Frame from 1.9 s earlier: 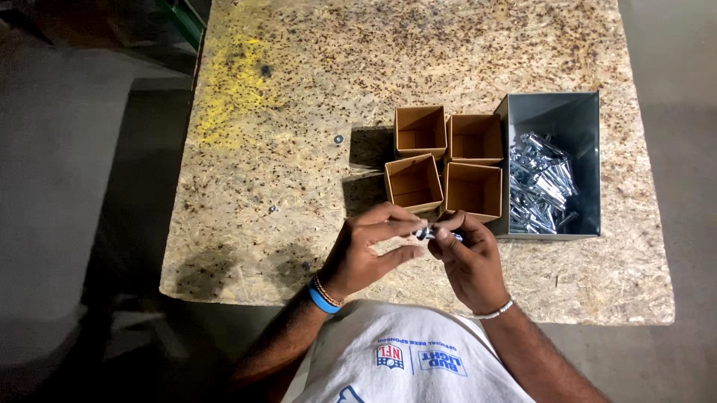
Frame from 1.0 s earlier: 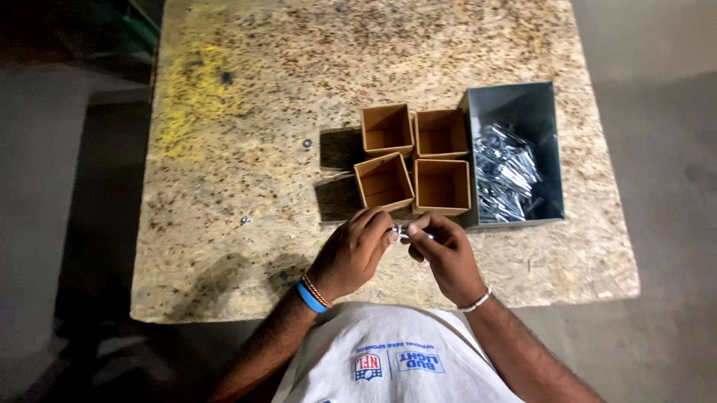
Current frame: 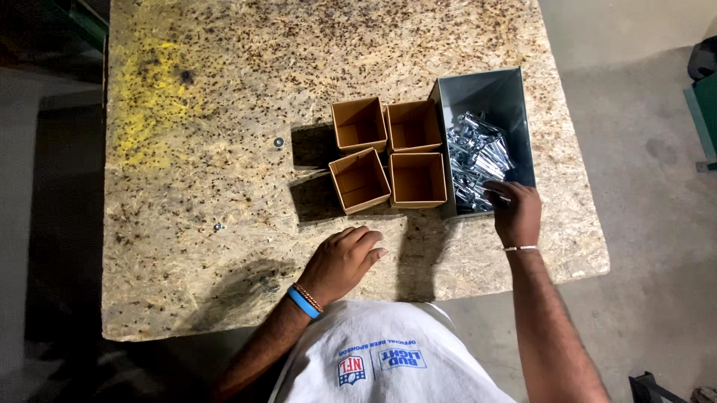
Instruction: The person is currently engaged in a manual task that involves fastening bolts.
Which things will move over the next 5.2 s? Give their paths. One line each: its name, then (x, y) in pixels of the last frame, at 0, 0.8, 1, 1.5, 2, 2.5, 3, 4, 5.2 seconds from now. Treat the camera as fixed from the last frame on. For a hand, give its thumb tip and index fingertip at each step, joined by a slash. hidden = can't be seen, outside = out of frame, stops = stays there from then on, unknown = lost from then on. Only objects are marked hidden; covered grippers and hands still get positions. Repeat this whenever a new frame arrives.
silver threaded bolt: hidden hidden hidden hidden hidden hidden hidden (419, 179) (392, 210)
small brown cardboard box: (360, 180) (360, 180) (360, 180) (360, 180) (360, 180) (358, 177) (357, 173) (369, 214) (357, 180)
left hand: (383, 251)/(381, 238) (356, 241)/(352, 242) (348, 240)/(345, 241) (358, 242)/(351, 244) (362, 247)/(353, 249) (358, 196)/(349, 204) (350, 189)/(344, 195) (371, 218)/(361, 225) (327, 198)/(317, 190)
right hand: (481, 193)/(482, 185) (412, 195)/(412, 195) (419, 185)/(420, 187) (416, 189)/(418, 194) (412, 184)/(410, 184) (414, 186)/(415, 189) (418, 190)/(408, 189) (423, 192)/(427, 181) (392, 211)/(392, 207)

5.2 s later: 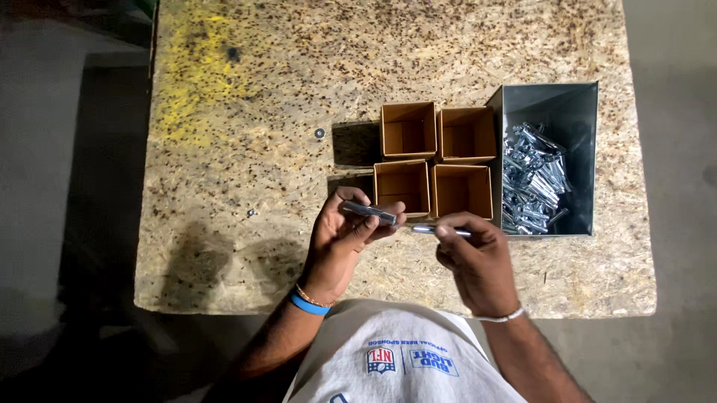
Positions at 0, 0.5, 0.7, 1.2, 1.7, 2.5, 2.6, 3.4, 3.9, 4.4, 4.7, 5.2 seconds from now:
silver threaded bolt: (439, 231) (412, 247) (398, 257) (431, 244) (429, 236) (386, 220) (390, 220) (399, 228) (411, 235) (415, 231) (414, 229) (407, 229)
silver metal sleeve: (370, 212) (377, 248) (391, 260) (431, 244) (429, 236) (386, 220) (390, 220) (402, 229) (412, 235) (416, 231) (414, 226) (407, 229)
small metal washer: (319, 133) (319, 133) (319, 133) (319, 133) (338, 140) (378, 217) (382, 217) (389, 228) (398, 236) (404, 233) (402, 227) (393, 232)
small hex nut: (251, 212) (251, 212) (251, 212) (251, 212) (251, 212) (251, 212) (258, 213) (368, 233) (392, 236) (400, 234) (399, 231) (389, 232)
left hand: (377, 215)/(366, 203) (388, 256)/(378, 242) (409, 279)/(403, 238) (328, 134)/(317, 128) (337, 143)/(340, 141) (319, 211)/(316, 205) (276, 211)/(274, 204) (372, 239)/(372, 221) (394, 236)/(394, 223) (399, 238)/(402, 231) (384, 239)/(407, 233) (390, 229)/(384, 242)
right hand: (439, 233)/(439, 228) (417, 237)/(413, 243) (400, 243)/(396, 247) (435, 235)/(425, 238) (431, 231)/(423, 234) (392, 218)/(384, 221) (394, 220)/(387, 223) (416, 220)/(405, 225) (429, 226)/(428, 235) (434, 222)/(430, 233) (431, 219)/(428, 230) (423, 219)/(416, 228)

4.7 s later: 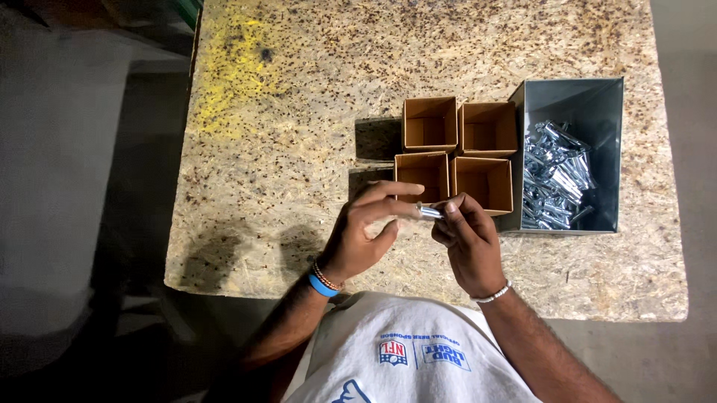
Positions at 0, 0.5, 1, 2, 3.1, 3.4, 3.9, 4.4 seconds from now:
silver threaded bolt: (431, 213) (424, 213) (419, 213) (498, 202) hidden hidden hidden hidden
silver metal sleeve: (431, 213) (424, 213) (417, 212) (498, 202) hidden hidden hidden hidden
small metal washer: (420, 210) (410, 214) (401, 213) (492, 195) hidden hidden hidden hidden
small hex nut: (417, 209) (407, 213) (440, 204) (488, 191) hidden hidden hidden hidden
left hand: (403, 220)/(424, 213) (409, 211)/(402, 226) (398, 202)/(398, 220) (390, 205)/(391, 193) (365, 176)/(330, 128) (359, 175)/(327, 131) (92, 197)/(70, 160) (398, 154)/(407, 82)
right hand: (448, 206)/(445, 216) (441, 204)/(433, 213) (419, 210)/(423, 217) (501, 216)/(505, 202) (454, 183)/(500, 135) (460, 182)/(504, 136) outside (438, 161)/(446, 152)

